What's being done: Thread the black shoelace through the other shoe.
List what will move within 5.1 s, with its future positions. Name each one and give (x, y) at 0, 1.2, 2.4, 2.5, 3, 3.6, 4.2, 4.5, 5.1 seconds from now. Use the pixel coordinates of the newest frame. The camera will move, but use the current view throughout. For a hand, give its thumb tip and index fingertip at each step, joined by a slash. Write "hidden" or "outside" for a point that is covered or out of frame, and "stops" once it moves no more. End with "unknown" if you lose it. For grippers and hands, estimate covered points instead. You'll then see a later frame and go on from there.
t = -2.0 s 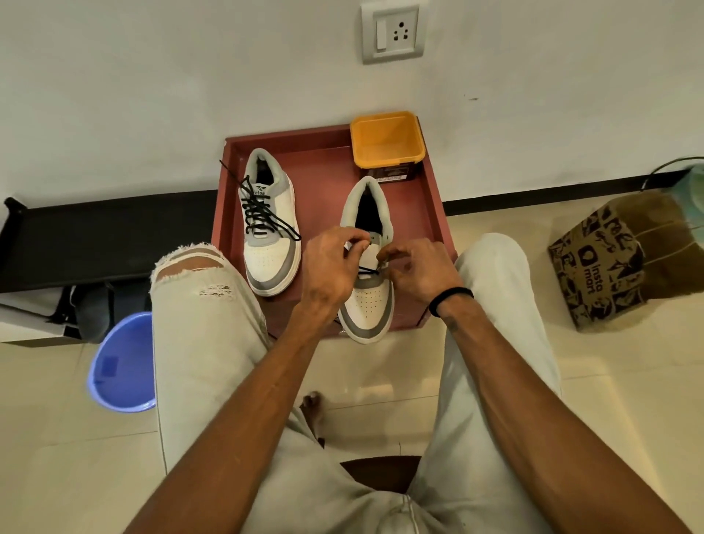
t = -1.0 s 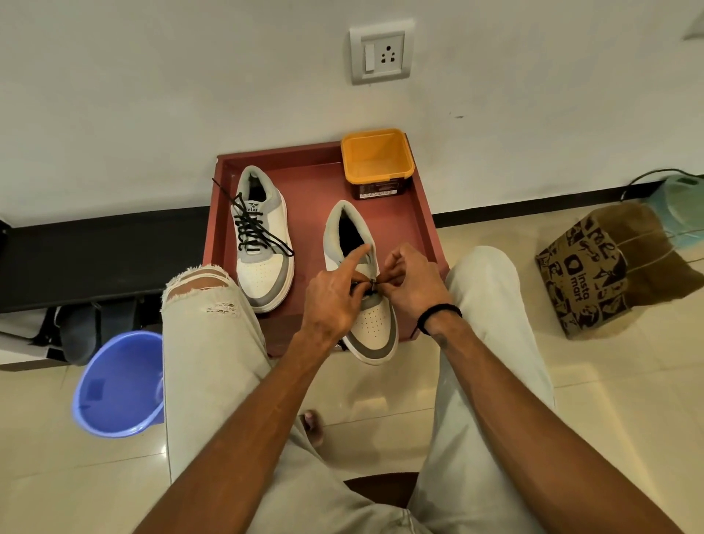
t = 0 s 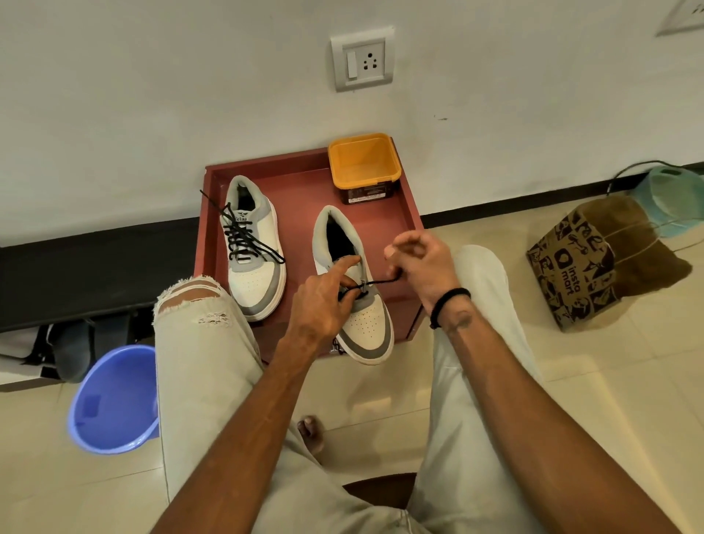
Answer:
black shoelace: (372, 283) (364, 286) (366, 281) (369, 277) (372, 276) (372, 278) (344, 299) (337, 303) (377, 305)
left hand: (359, 290)/(357, 255) (358, 290)/(356, 257) (357, 290)/(356, 264) (357, 290)/(355, 265) (357, 284)/(353, 264) (338, 302)/(333, 301) (304, 248)/(323, 271) (324, 260)/(335, 276) (391, 347)/(394, 360)
right hand: (389, 254)/(396, 245) (371, 286)/(370, 286) (383, 258)/(380, 261) (390, 246)/(385, 249) (396, 234)/(394, 235) (414, 224)/(421, 222) (376, 249)/(374, 234) (348, 320)/(341, 319) (405, 241)/(393, 247)

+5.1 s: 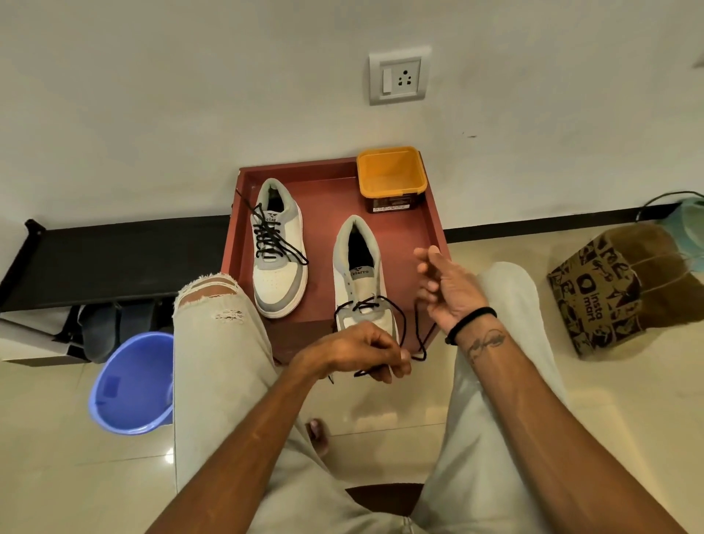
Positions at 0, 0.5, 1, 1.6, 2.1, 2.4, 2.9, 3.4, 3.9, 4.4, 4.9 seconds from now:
black shoelace: (396, 312) (397, 316) (401, 316) (392, 302) (367, 300) (360, 299) (358, 301) (351, 297) (358, 300) (354, 295) (351, 296)
left hand: (407, 353)/(409, 367) (392, 299)/(397, 302) (422, 360)/(421, 363) (354, 278)/(345, 294) (358, 290)/(346, 294) (353, 293)/(349, 294) (351, 292)/(349, 294) (322, 281)/(328, 284) (342, 294)/(342, 284) (307, 272)/(300, 258) (346, 296)/(341, 286)
right hand: (428, 252)/(416, 256) (405, 263)/(390, 295) (429, 252)/(423, 246) (402, 258)/(405, 257) (369, 288)/(367, 283) (360, 291)/(358, 288) (359, 293)/(357, 293) (355, 299)/(357, 292) (358, 323)/(366, 280) (367, 325)/(369, 283) (366, 327)/(368, 280)

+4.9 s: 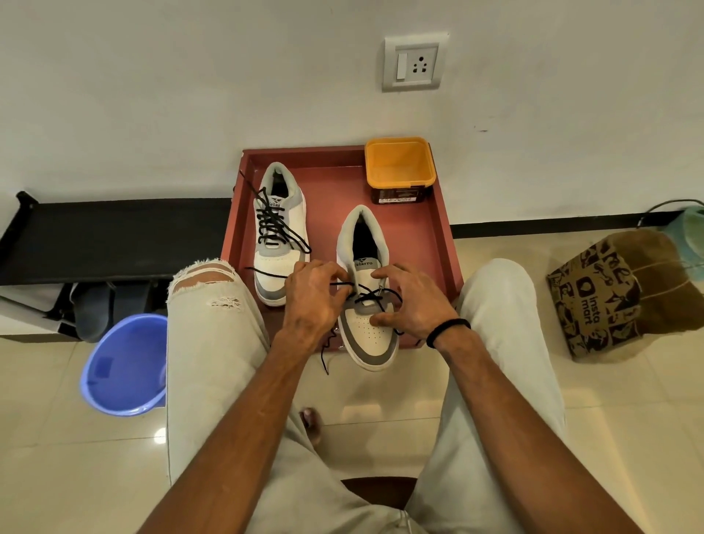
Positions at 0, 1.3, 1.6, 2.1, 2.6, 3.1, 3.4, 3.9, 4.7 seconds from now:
black shoelace: (354, 288) (354, 287) (353, 285) (362, 293) (360, 292) (358, 292) (366, 298) (378, 293) (361, 281)
left hand: (349, 288)/(344, 277) (314, 263)/(311, 264) (284, 254)/(280, 251) (349, 288)/(344, 277) (341, 294)/(339, 286) (357, 293)/(352, 293) (363, 267)/(380, 261) (378, 282)/(340, 295) (311, 250)/(310, 253)
right hand: (368, 321)/(372, 273) (369, 325)/(374, 276) (371, 324)/(377, 274) (368, 325)/(376, 274) (368, 322)/(378, 271) (370, 291)/(387, 283) (365, 294)/(373, 273) (425, 248)/(423, 239) (403, 265)/(403, 263)

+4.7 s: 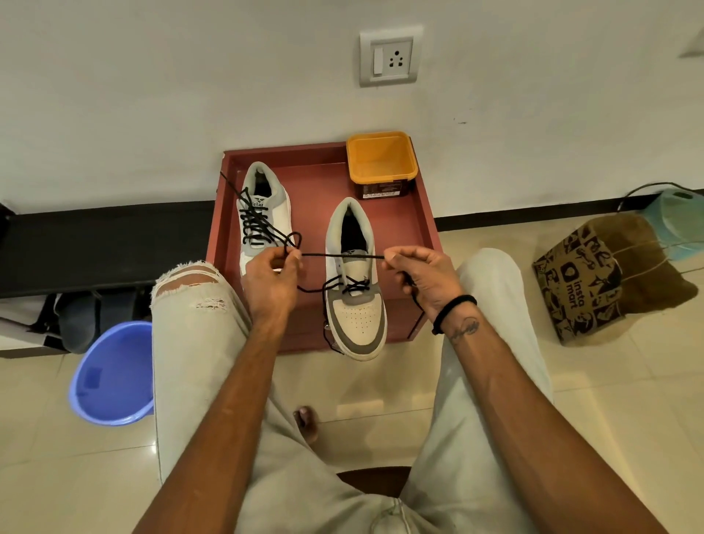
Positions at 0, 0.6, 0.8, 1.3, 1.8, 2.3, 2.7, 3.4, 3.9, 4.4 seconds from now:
black shoelace: (347, 275) (351, 278) (358, 278) (361, 281) (363, 281) (365, 279) (362, 278) (371, 273) (363, 279) (375, 268)
left hand: (295, 247)/(295, 250) (325, 262)/(324, 264) (352, 274)/(343, 248) (358, 276)/(356, 266) (355, 273)/(354, 263) (361, 274)/(359, 261) (360, 276)/(354, 266) stops
right hand: (388, 257)/(388, 256) (388, 258)/(390, 255) (380, 272)/(372, 266) (369, 270)/(366, 263) (376, 282)/(370, 263) (376, 276)/(379, 254) (379, 272)/(385, 251) (396, 250)/(402, 236) (378, 275)/(374, 266) (420, 246)/(418, 238)

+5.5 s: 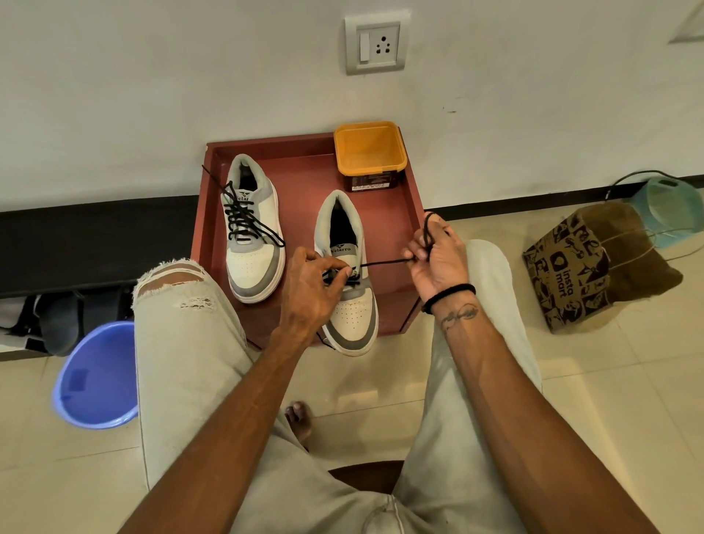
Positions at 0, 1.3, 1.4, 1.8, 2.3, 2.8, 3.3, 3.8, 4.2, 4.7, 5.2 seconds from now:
black shoelace: (368, 264) (346, 276) (349, 275) (375, 281) (347, 271) (357, 273) (348, 272) (349, 275) (341, 275) (340, 276) (335, 269)
left hand: (347, 269)/(341, 262) (320, 272)/(313, 257) (323, 261)/(312, 250) (380, 284)/(367, 274) (300, 239)/(302, 234) (343, 265)/(352, 246) (387, 301)/(387, 290) (337, 258)/(318, 263) (334, 262)/(320, 262) (320, 260)/(320, 261) (251, 246)/(258, 245)
right hand: (426, 219)/(425, 221) (376, 256)/(378, 257) (386, 233)/(392, 239) (374, 243)/(361, 239) (378, 240)/(384, 241) (372, 241)/(368, 246) (367, 250)/(364, 237) (356, 255)/(355, 251) (342, 262)/(339, 259) (337, 262)/(334, 256) (341, 293)/(349, 255)

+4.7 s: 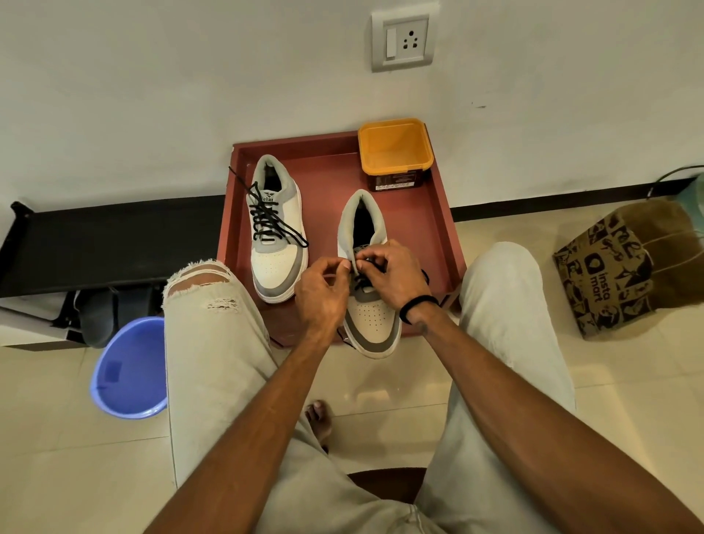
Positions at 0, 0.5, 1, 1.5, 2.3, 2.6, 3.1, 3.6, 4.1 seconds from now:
left hand: (343, 261)/(343, 262) (275, 247)/(282, 246) (344, 258)/(339, 243) (294, 249)/(281, 237) (281, 243)/(279, 242) (312, 266)/(308, 254) (345, 285)/(340, 289) stops
right hand: (361, 263)/(357, 257) (364, 295)/(372, 256) (371, 301)/(373, 254) (372, 302)/(377, 256) (371, 302)/(376, 258) (371, 301)/(377, 256) (379, 280)/(375, 257) (383, 277)/(374, 263) (385, 267)/(374, 265)

